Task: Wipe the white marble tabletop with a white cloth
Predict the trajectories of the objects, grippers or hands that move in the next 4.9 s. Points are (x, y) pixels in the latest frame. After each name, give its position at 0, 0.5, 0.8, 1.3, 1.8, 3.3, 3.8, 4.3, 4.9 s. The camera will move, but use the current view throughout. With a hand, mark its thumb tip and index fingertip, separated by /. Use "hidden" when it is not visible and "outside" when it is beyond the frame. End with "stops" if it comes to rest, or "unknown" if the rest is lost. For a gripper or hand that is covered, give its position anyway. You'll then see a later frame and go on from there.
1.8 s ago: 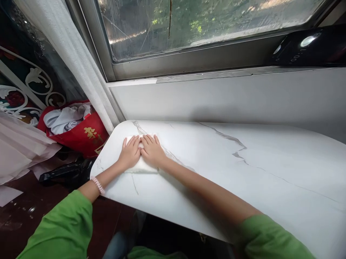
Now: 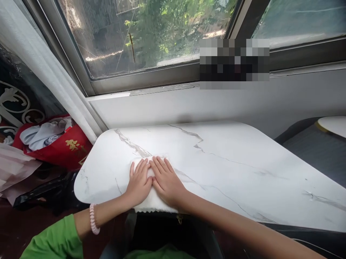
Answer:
folded white cloth: (152, 185) (148, 141) (148, 135) (164, 160) (181, 189) (189, 160) (213, 186) (193, 135) (197, 137)
left hand: (149, 175)/(153, 165) (146, 135)/(149, 132) (146, 129)/(148, 126) (164, 150)/(163, 144) (177, 182)/(181, 168) (191, 152)/(188, 141) (217, 177)/(211, 160) (195, 129)/(194, 124) (198, 132)/(196, 125)
right hand: (152, 177)/(148, 162) (149, 137)/(147, 130) (149, 131)/(147, 125) (165, 153)/(161, 143) (182, 180)/(177, 164) (195, 152)/(187, 141) (217, 171)/(204, 157) (196, 127)/(189, 123) (199, 130)/(191, 125)

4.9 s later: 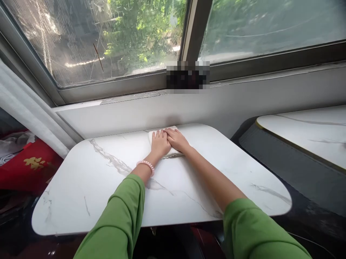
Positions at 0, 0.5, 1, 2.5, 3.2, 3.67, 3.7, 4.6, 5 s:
folded white cloth: (168, 143) (198, 186) (189, 161) (207, 171) (189, 139) (249, 189) (252, 190) (201, 131) (205, 136)
left hand: (168, 138)/(166, 132) (203, 177)/(194, 159) (192, 154)/(189, 144) (212, 165)/(207, 151) (192, 133)/(189, 127) (259, 179)/(245, 159) (263, 181)/(249, 162) (204, 125)/(203, 122) (208, 132)/(203, 125)
right hand: (168, 136)/(163, 131) (199, 171)/(187, 159) (191, 151)/(183, 143) (210, 161)/(199, 150) (191, 133)/(184, 128) (252, 173)/(235, 159) (255, 176)/(238, 161) (203, 125)/(196, 121) (206, 130)/(197, 125)

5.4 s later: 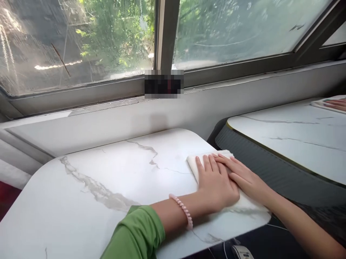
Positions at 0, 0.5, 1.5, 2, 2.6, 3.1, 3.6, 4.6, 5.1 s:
folded white cloth: (224, 183) (230, 197) (165, 144) (187, 200) (174, 203) (140, 151) (141, 156) (138, 219) (115, 159)
left hand: (235, 176)/(219, 158) (238, 191)/(222, 168) (166, 140)/(164, 133) (191, 194)/(183, 172) (180, 198)/(173, 175) (140, 146)/(140, 140) (141, 153)/(141, 145) (135, 207)/(133, 184) (111, 154)/(114, 146)
right hand: (226, 170)/(211, 157) (229, 182)/(213, 167) (166, 138)/(160, 134) (188, 187)/(175, 170) (177, 189)/(166, 172) (140, 144)/(137, 140) (142, 150)/(138, 144) (140, 202)/(132, 184) (115, 153)/(114, 145)

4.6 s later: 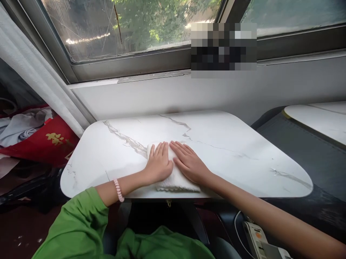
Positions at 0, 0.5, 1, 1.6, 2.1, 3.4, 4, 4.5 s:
folded white cloth: (172, 168) (149, 127) (149, 131) (142, 172) (128, 140) (121, 178) (99, 129) (98, 136)
left hand: (171, 159)/(169, 144) (146, 121)/(149, 116) (146, 126)/(148, 120) (139, 163)/(142, 151) (125, 133)/(128, 127) (119, 173)/(118, 159) (97, 124)/(100, 120) (95, 131)/(99, 126)
right hand: (175, 157)/(167, 144) (151, 121)/(148, 115) (150, 126)/(148, 120) (142, 165)/(140, 151) (128, 134)/(128, 126) (122, 173)/(115, 159) (97, 124)/(98, 119) (96, 132)/(98, 125)

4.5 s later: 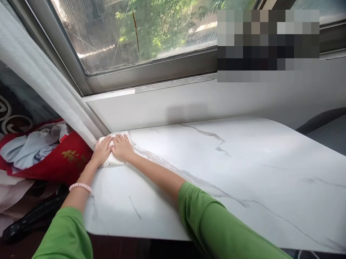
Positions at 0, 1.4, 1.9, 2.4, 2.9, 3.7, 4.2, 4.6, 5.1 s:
folded white cloth: (114, 150) (114, 164) (120, 143) (129, 180) (139, 201) (140, 141) (151, 161) (177, 206) (172, 187)
left hand: (111, 145)/(114, 139) (111, 159)/(112, 150) (119, 139)/(120, 133) (125, 173)/(126, 160) (134, 193)/(133, 175) (138, 136)/(139, 130) (148, 156)/(148, 145) (172, 197)/(166, 177) (168, 177)/(164, 162)
right hand: (112, 146)/(113, 138) (113, 159)/(112, 150) (121, 139)/(120, 133) (128, 174)/(126, 161) (138, 195)/(132, 176) (141, 137)/(138, 130) (152, 157)/(148, 146) (177, 200)/(166, 179) (172, 178)/(163, 162)

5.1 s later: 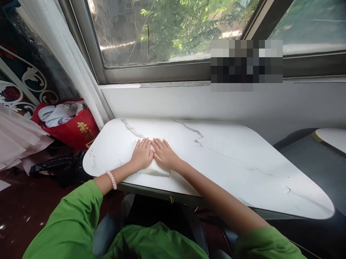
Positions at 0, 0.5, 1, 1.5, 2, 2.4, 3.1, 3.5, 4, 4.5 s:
folded white cloth: (152, 158) (159, 130) (163, 134) (179, 166) (184, 168) (180, 129) (194, 150) (208, 178) (208, 160) (200, 128)
left hand: (150, 150)/(151, 141) (158, 125)/(159, 121) (163, 129)/(161, 124) (179, 157)/(175, 146) (186, 162)/(183, 148) (180, 125)/(180, 118) (195, 143)/(192, 134) (212, 174)/(206, 157) (212, 153)/(208, 141) (201, 123)/(200, 118)
right hand: (154, 152)/(151, 142) (162, 125)/(157, 121) (165, 129)/(161, 124) (181, 158)/(173, 147) (186, 159)/(180, 147) (182, 123)/(180, 118) (197, 143)/(190, 134) (211, 171)/(206, 154) (213, 152)/(204, 139) (205, 123)/(200, 117)

